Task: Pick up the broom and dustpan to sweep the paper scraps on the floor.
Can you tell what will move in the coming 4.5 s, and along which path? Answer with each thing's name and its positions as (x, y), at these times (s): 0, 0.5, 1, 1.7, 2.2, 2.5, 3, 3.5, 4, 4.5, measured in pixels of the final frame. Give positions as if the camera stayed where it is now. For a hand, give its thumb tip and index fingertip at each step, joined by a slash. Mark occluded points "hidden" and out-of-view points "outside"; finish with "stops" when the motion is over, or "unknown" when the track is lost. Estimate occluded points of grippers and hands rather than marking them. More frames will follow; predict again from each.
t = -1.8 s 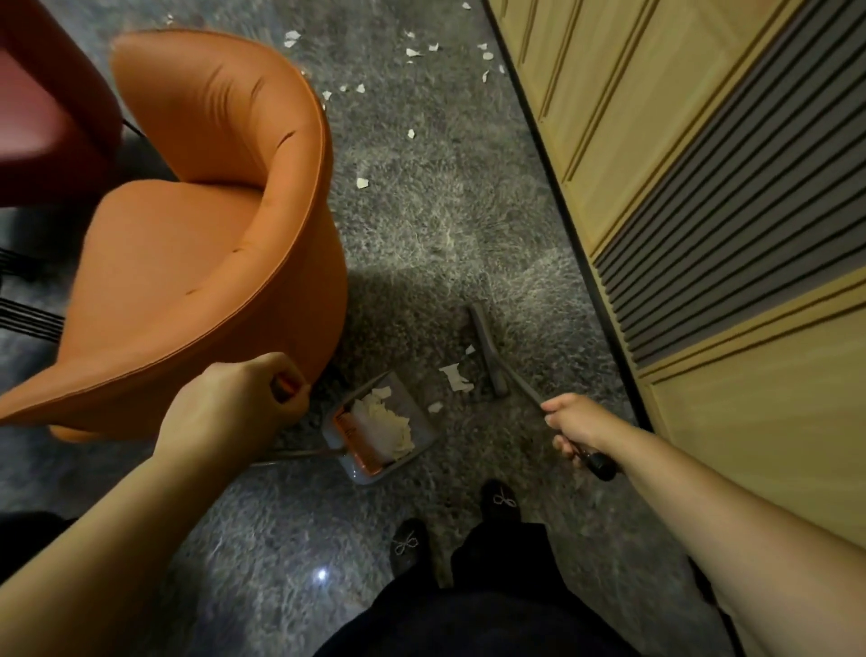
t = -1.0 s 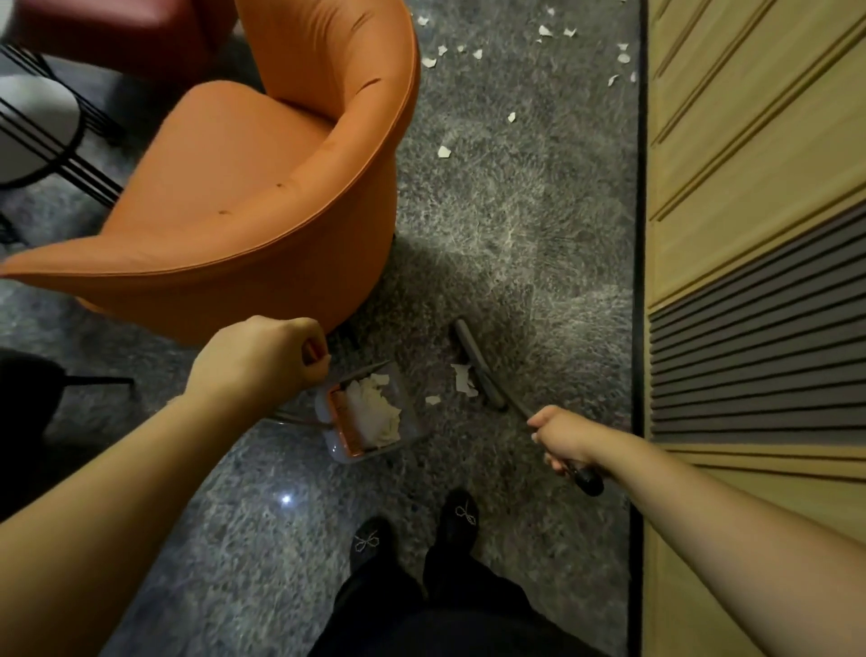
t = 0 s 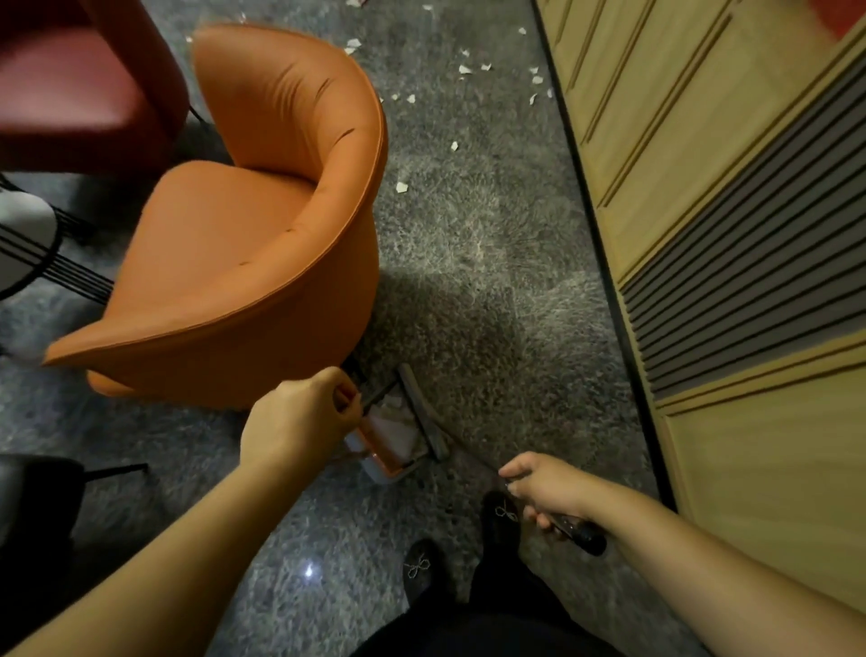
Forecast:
grey long-handled broom: (444, 427) (504, 324) (548, 197) (521, 94) (527, 31) (511, 8) (457, 5) outside (409, 8) (405, 30)
grey dustpan with orange comb: (390, 436) (453, 313) (514, 161) (489, 50) outside outside outside outside outside outside
left hand: (358, 395)/(349, 390) (412, 284)/(401, 283) (475, 145)/(460, 141) (455, 35)/(445, 36) outside outside outside outside outside outside
right hand: (517, 483)/(501, 471) (567, 399)/(555, 389) (607, 253)/(596, 248) (575, 128)/(568, 135) (572, 50)/(566, 58) (559, 15)/(551, 25) (505, 8)/(498, 14) outside (448, 6)/(444, 10) (445, 21)/(440, 28)

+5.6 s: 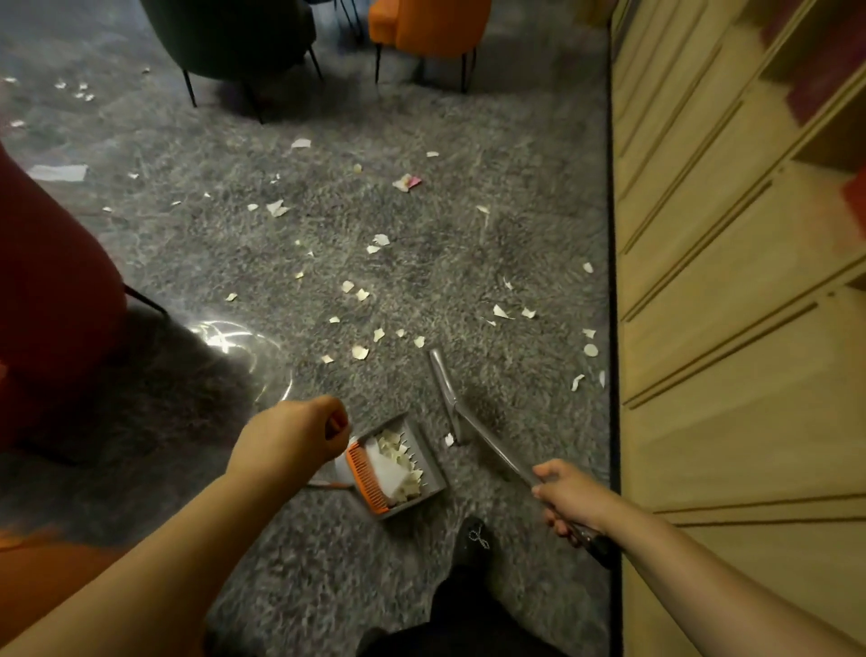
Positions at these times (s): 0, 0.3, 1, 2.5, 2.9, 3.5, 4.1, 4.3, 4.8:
grey long-handled broom: (468, 417) (510, 380) (498, 402) (656, 292) (655, 281) (608, 237) (671, 266) (662, 282) (627, 264)
grey dustpan with orange comb: (392, 469) (429, 414) (432, 391) (575, 277) (590, 243) (588, 214) (611, 222) (609, 218) (579, 205)
round paper scrap: (590, 350) (590, 350) (590, 350) (590, 350) (590, 350) (590, 350) (590, 350) (590, 350) (568, 338)
left hand: (349, 427)/(344, 418) (405, 382)/(399, 375) (410, 358)/(406, 353) (538, 243)/(533, 240) (549, 218)/(543, 216) (548, 191)/(544, 189) (568, 188)/(563, 185) (562, 186)/(560, 182) (535, 182)/(536, 173)
right hand: (537, 487)/(530, 479) (560, 435)/(553, 428) (547, 443)/(540, 441) (688, 331)/(672, 333) (674, 295)/(665, 307) (647, 271)/(635, 271) (694, 302)/(677, 305) (681, 313)/(668, 317) (643, 292)/(633, 294)

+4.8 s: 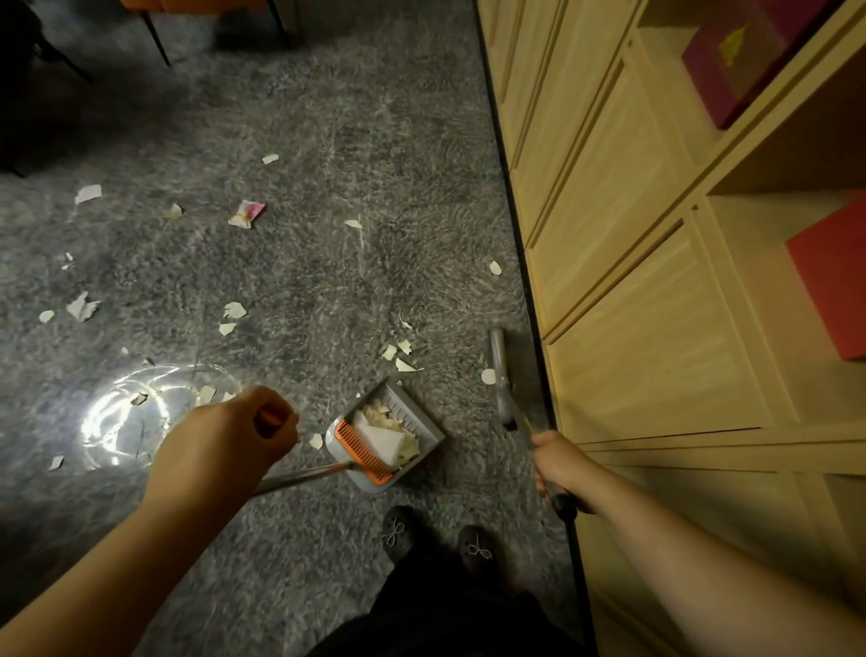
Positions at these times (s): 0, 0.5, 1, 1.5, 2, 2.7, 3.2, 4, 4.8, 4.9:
grey long-handled broom: (509, 397) (412, 345) (484, 257) (509, 191) (446, 218) (351, 191) (353, 113) (315, 210) (244, 282) (245, 281)
grey dustpan with orange comb: (384, 436) (338, 422) (357, 319) (394, 204) (377, 221) (297, 253) (293, 152) (267, 197) (320, 277) (333, 271)
round paper scrap: (489, 377) hidden hidden hidden hidden (386, 373) stops
left hand: (295, 420)/(284, 421) (247, 398)/(231, 407) (265, 307)/(250, 309) (303, 215)/(287, 217) (283, 238)/(262, 242) (225, 290)/(202, 293) (195, 177)/(186, 219) (231, 258)/(230, 261) (339, 328)/(341, 316) (358, 320)/(361, 311)
right hand: (535, 456)/(526, 442) (473, 407)/(467, 389) (522, 304)/(518, 292) (541, 209)/(534, 216) (491, 227)/(482, 234) (420, 212)/(411, 206) (399, 112)/(391, 112) (369, 177)/(365, 185) (273, 210)/(264, 231) (266, 209)/(260, 228)

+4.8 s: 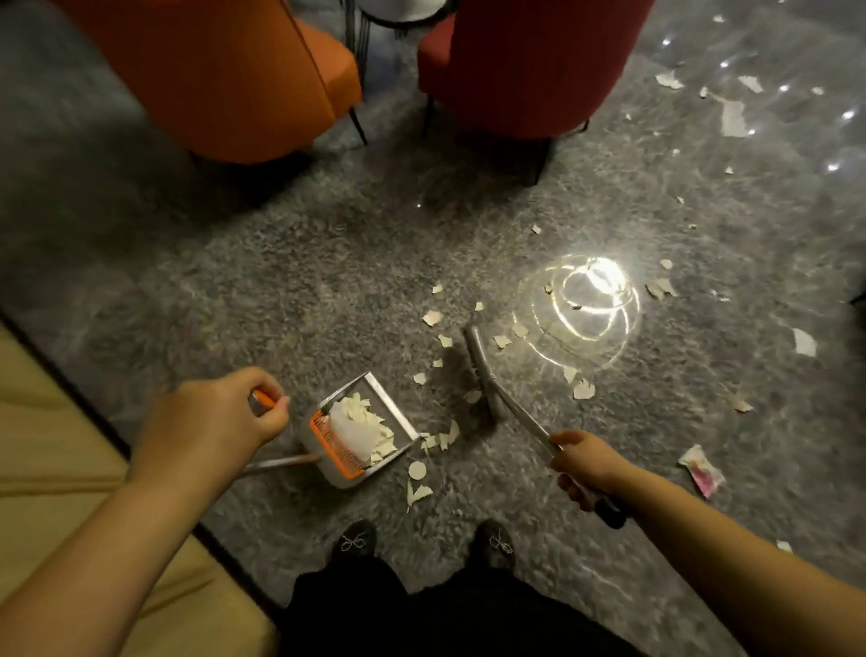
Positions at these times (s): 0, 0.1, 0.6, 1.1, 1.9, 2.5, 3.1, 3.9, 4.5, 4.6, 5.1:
grey long-handled broom: (495, 387) (496, 389) (491, 415) (478, 428) (404, 542) (360, 614) (381, 521) (326, 539) (300, 645) (303, 656) (348, 581)
grey dustpan with orange comb: (359, 431) (362, 450) (363, 542) (345, 583) (306, 629) outside outside outside outside outside outside
round paper scrap: (417, 470) (417, 470) (417, 470) (417, 470) (392, 502) hidden hidden hidden hidden hidden hidden
left hand: (289, 409)/(277, 412) (287, 431)/(273, 435) (276, 528)/(268, 533) (281, 565)/(273, 570) (237, 583)/(223, 588) (222, 626)/(209, 636) outside outside outside outside outside
right hand: (556, 464)/(546, 441) (564, 458)/(551, 439) (556, 465)/(545, 462) (539, 469)/(531, 466) (482, 595)/(471, 594) (461, 645)/(437, 634) (465, 516)/(450, 525) (401, 519)/(393, 519) (403, 620)/(393, 619) (410, 629)/(395, 628) (470, 604)/(449, 595)

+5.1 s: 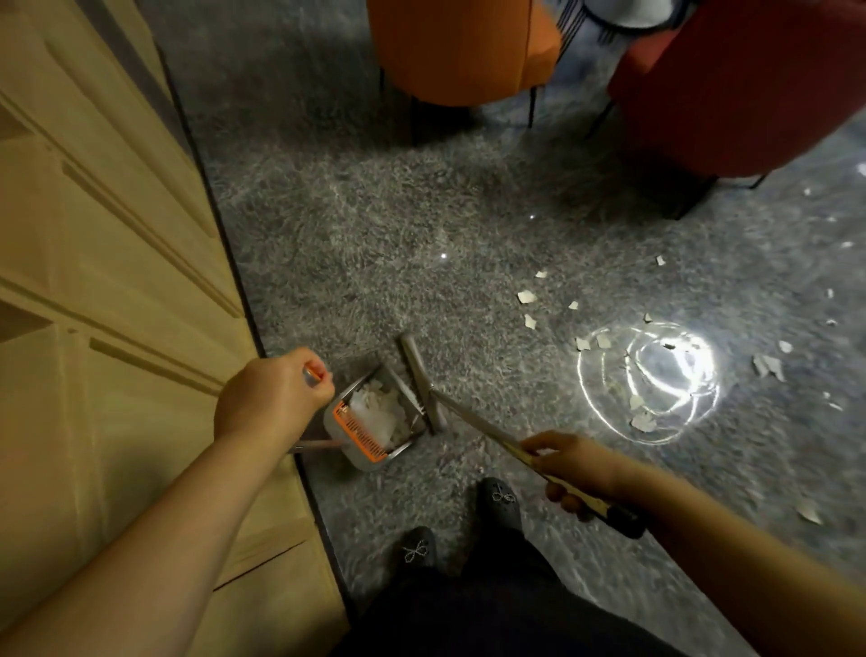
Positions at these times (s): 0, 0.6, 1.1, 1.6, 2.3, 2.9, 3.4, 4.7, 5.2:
grey long-handled broom: (441, 397) (569, 286) (606, 215) (626, 216) (789, 286) outside (840, 175) outside outside
grey dustpan with orange comb: (372, 417) (519, 278) (562, 197) (587, 159) (770, 188) outside (834, 111) outside outside
left hand: (329, 375)/(316, 382) (461, 259)/(457, 260) (502, 190)/(504, 184) (541, 132)/(541, 127) (730, 150)/(729, 147) (832, 145)/(835, 142) (800, 69)/(801, 66) outside outside
right hand: (533, 457)/(516, 445) (638, 344)/(623, 332) (667, 249)/(651, 245) (676, 249)/(665, 253) (853, 342)/(828, 333) outside outside/(860, 227) outside outside

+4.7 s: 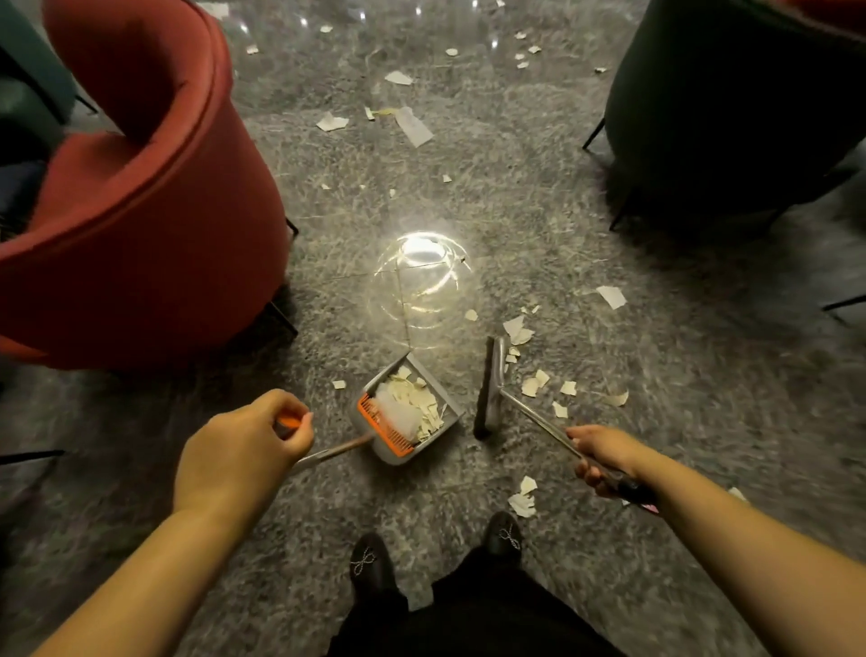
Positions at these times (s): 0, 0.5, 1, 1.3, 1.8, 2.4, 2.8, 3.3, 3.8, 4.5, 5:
grey long-handled broom: (506, 396) (509, 355) (352, 359) (276, 360) (317, 341) (520, 287) (587, 269) (623, 272) (615, 375) (566, 396) (584, 313)
grey dustpan with orange comb: (406, 409) (456, 383) (259, 389) (161, 386) (197, 337) (423, 247) (503, 225) (532, 207) (539, 231) stops
left hand: (313, 421)/(306, 423) (347, 383)/(344, 390) (127, 406)/(104, 411) (37, 398)/(14, 400) (98, 342)/(82, 341) (351, 240)/(345, 240) (439, 199)/(434, 190) (514, 155)/(513, 150) (565, 187)/(565, 180) stops
right hand: (579, 439)/(559, 439) (600, 417)/(582, 406) (438, 404)/(422, 395) (352, 390)/(340, 387) (385, 368)/(372, 368) (580, 321)/(565, 328) (634, 324)/(621, 313) (618, 336)/(617, 333) (567, 416)/(576, 419) (528, 415)/(529, 404) (549, 360)/(554, 358)

